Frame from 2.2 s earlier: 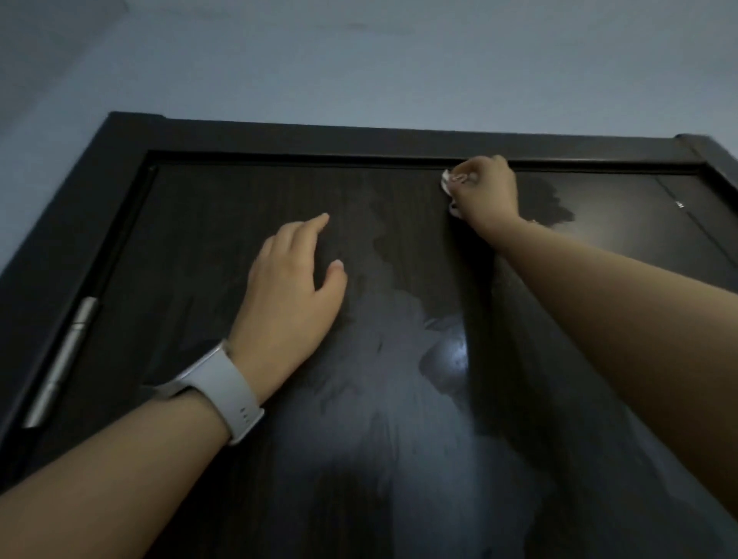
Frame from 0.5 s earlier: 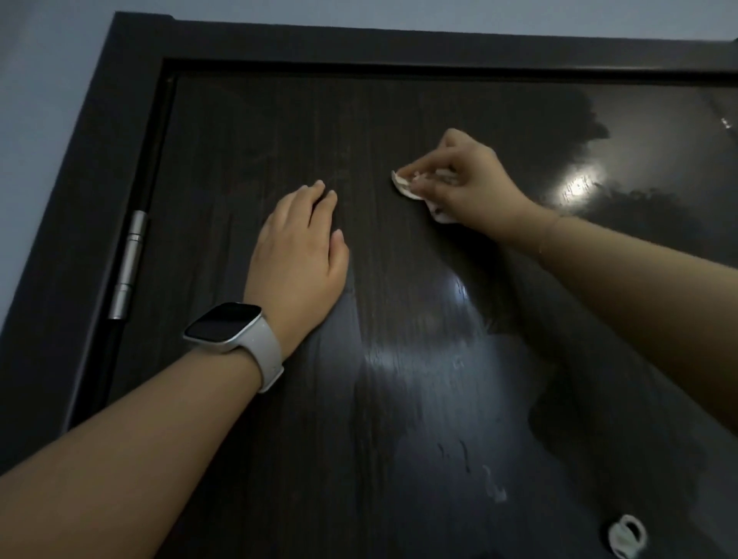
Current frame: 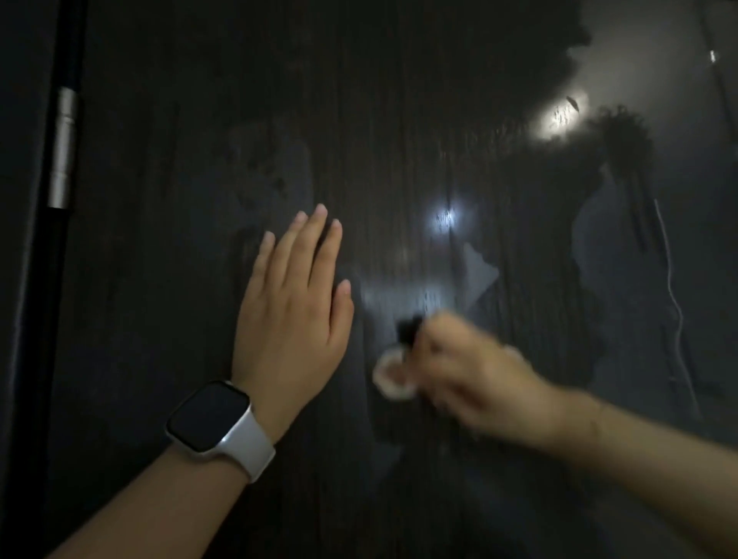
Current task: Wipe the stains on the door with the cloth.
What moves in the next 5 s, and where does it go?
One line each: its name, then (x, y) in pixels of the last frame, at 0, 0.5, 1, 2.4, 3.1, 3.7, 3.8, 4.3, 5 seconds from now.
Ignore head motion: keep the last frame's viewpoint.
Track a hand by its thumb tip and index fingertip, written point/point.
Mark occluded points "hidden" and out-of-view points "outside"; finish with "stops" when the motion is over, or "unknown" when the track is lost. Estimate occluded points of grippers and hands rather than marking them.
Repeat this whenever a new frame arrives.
small white cloth: (394, 375) (448, 418) (456, 409) outside (323, 402) (316, 194) (310, 196) (441, 513) outside
left hand: (340, 280)/(329, 223) (340, 280)/(328, 223) (363, 325)/(363, 269) (255, 441)/(252, 377) (226, 428)/(217, 376) (232, 431)/(223, 374) (232, 432)/(223, 373) (310, 464)/(306, 396) outside/(618, 558)
right hand: (414, 368)/(396, 368) (465, 419)/(451, 414) (474, 415)/(470, 413) outside (330, 404)/(326, 396) (310, 177)/(317, 183) (307, 185)/(310, 187) (455, 507)/(437, 489) outside

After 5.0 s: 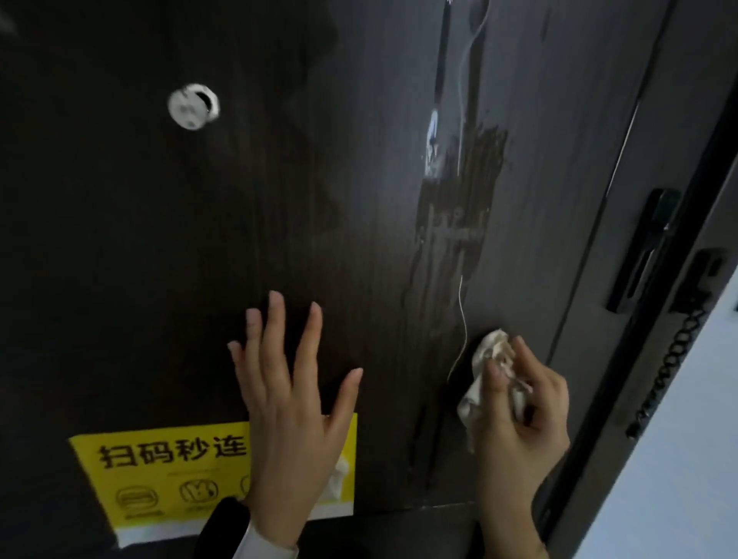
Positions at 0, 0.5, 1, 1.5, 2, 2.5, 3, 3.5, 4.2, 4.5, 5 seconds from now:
small white cloth: (484, 378) (434, 446) (445, 395) (444, 366) (448, 341) (443, 384) (432, 379) (436, 251) (465, 120) (501, 110) (462, 126)
left hand: (354, 367)/(309, 301) (369, 375)/(308, 305) (368, 371)/(304, 306) (371, 373)/(306, 309) (372, 374)/(311, 309) (369, 376)/(313, 312) (368, 375)/(313, 312) (339, 350)/(316, 294) (288, 142)/(262, 33) stops
right hand: (494, 366)/(514, 344) (444, 421)/(444, 426) (461, 366)/(464, 374) (466, 341)/(466, 346) (465, 314)/(465, 323) (462, 349)/(461, 358) (447, 346)/(449, 360) (453, 250)/(446, 228) (479, 121)/(478, 91) (517, 84)/(515, 67) (482, 100)/(481, 83)

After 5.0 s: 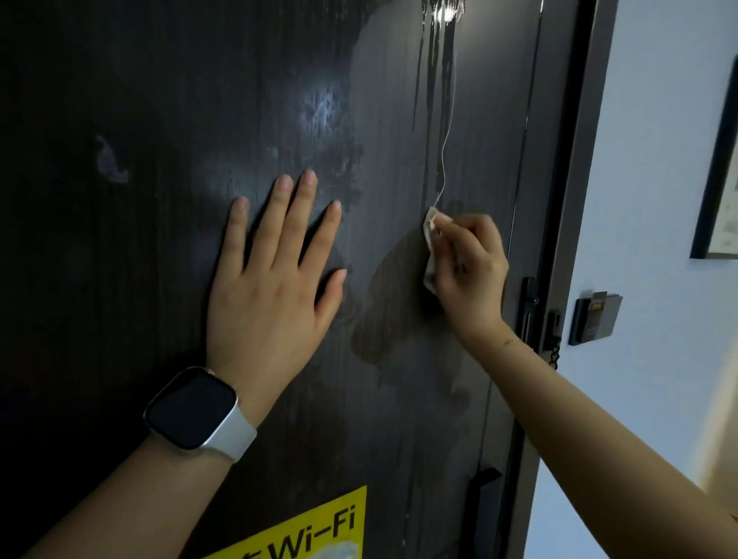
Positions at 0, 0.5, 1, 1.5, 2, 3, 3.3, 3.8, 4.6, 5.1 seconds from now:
small white cloth: (431, 247) (430, 286) (471, 200) (436, 209) (433, 235) (438, 201) (455, 102) (447, 192) (497, 44) outside
left hand: (340, 263)/(327, 194) (340, 263)/(328, 196) (338, 263)/(326, 194) (337, 264)/(323, 197) (335, 265)/(321, 196) (335, 267)/(326, 197) (335, 266)/(323, 198) (385, 200)/(392, 128) (421, 33)/outside (407, 25)/outside
right hand: (445, 234)/(441, 223) (443, 275)/(439, 266) (490, 170)/(484, 173) (447, 194)/(443, 184) (443, 222)/(439, 211) (446, 170)/(449, 191) (467, 48)/(462, 77) (453, 160)/(454, 154) (516, 5)/(514, 15) outside

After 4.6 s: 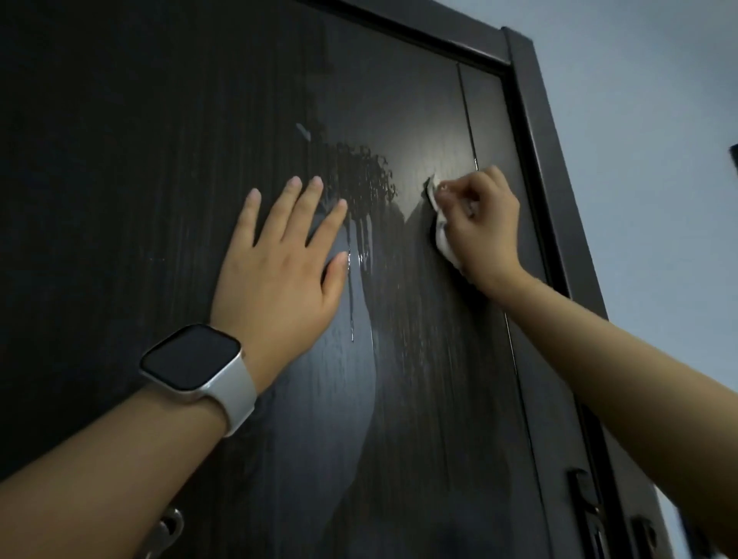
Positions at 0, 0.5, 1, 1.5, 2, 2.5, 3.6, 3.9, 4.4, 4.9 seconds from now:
small white cloth: (441, 225) (441, 184) (441, 156) (446, 143) (404, 123) (373, 68) (343, 29) (313, 62) (298, 131) (282, 464)
left hand: (340, 249)/(329, 196) (325, 246)/(309, 191) (325, 246)/(308, 194) (325, 246)/(309, 194) (320, 214)/(301, 200) (295, 100)/(285, 67) (280, 89)/(281, 60) (270, 92)/(271, 56) (260, 177)/(243, 118) (240, 232)/(266, 188)
right hand: (446, 193)/(448, 200) (456, 159)/(453, 165) (455, 134)/(453, 142) (455, 114)/(455, 127) (414, 106)/(412, 112) (389, 72)/(377, 71) (361, 39)/(348, 28) (330, 60)/(308, 53) (322, 126)/(286, 114) (318, 472)/(265, 455)

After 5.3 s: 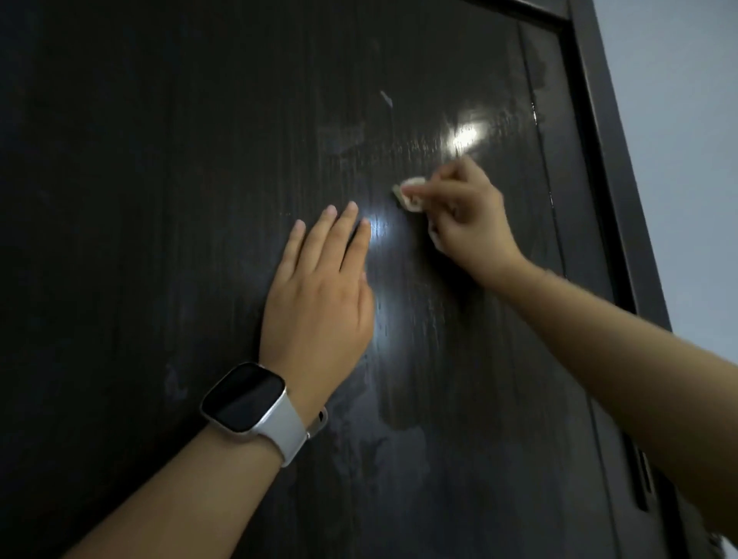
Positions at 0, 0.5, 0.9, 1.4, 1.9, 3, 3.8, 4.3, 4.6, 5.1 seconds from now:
small white cloth: (413, 196) (422, 529) (390, 411) (435, 533) outside outside outside outside outside outside
left hand: (358, 269)/(357, 222) (378, 335)/(391, 292) (343, 385)/(347, 338) (375, 490)/(369, 438) outside outside outside stops
right hand: (434, 203)/(403, 190) (447, 531)/(401, 512) (423, 435)/(385, 403) (467, 553)/(428, 520) outside outside outside outside outside outside

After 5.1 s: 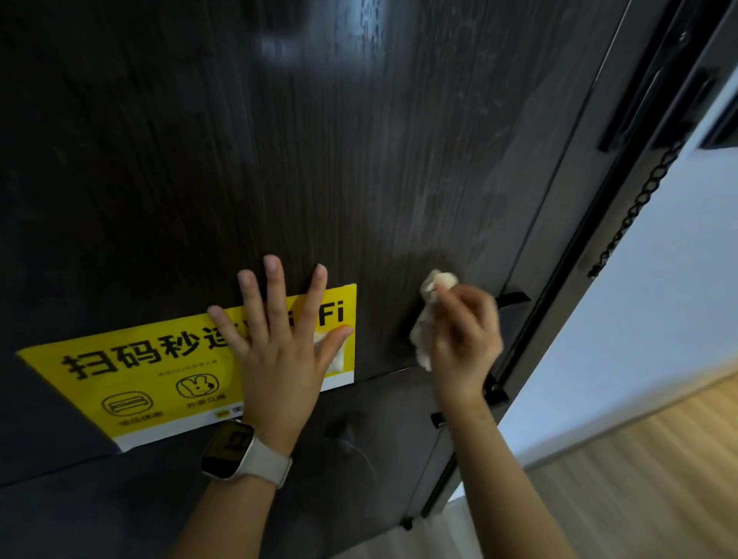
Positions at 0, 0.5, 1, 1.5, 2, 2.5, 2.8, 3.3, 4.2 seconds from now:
small white cloth: (429, 319) (502, 291) (536, 260) (517, 283) (516, 281) (570, 215) (532, 298) (556, 208) (521, 205)
left hand: (349, 321)/(312, 265) (346, 319)/(315, 257) (479, 246)/(492, 144) (472, 258)/(492, 144) (469, 260)/(486, 146) (471, 259)/(487, 144) (470, 260)/(487, 144) (477, 247)/(488, 147) (451, 172)/(464, 88)
right hand: (452, 309)/(443, 288) (525, 273)/(522, 262) (552, 244)/(549, 228) (524, 297)/(517, 272) (529, 286)/(518, 264) (594, 218)/(574, 200) (540, 304)/(528, 280) (579, 184)/(571, 161) (539, 209)/(514, 193)

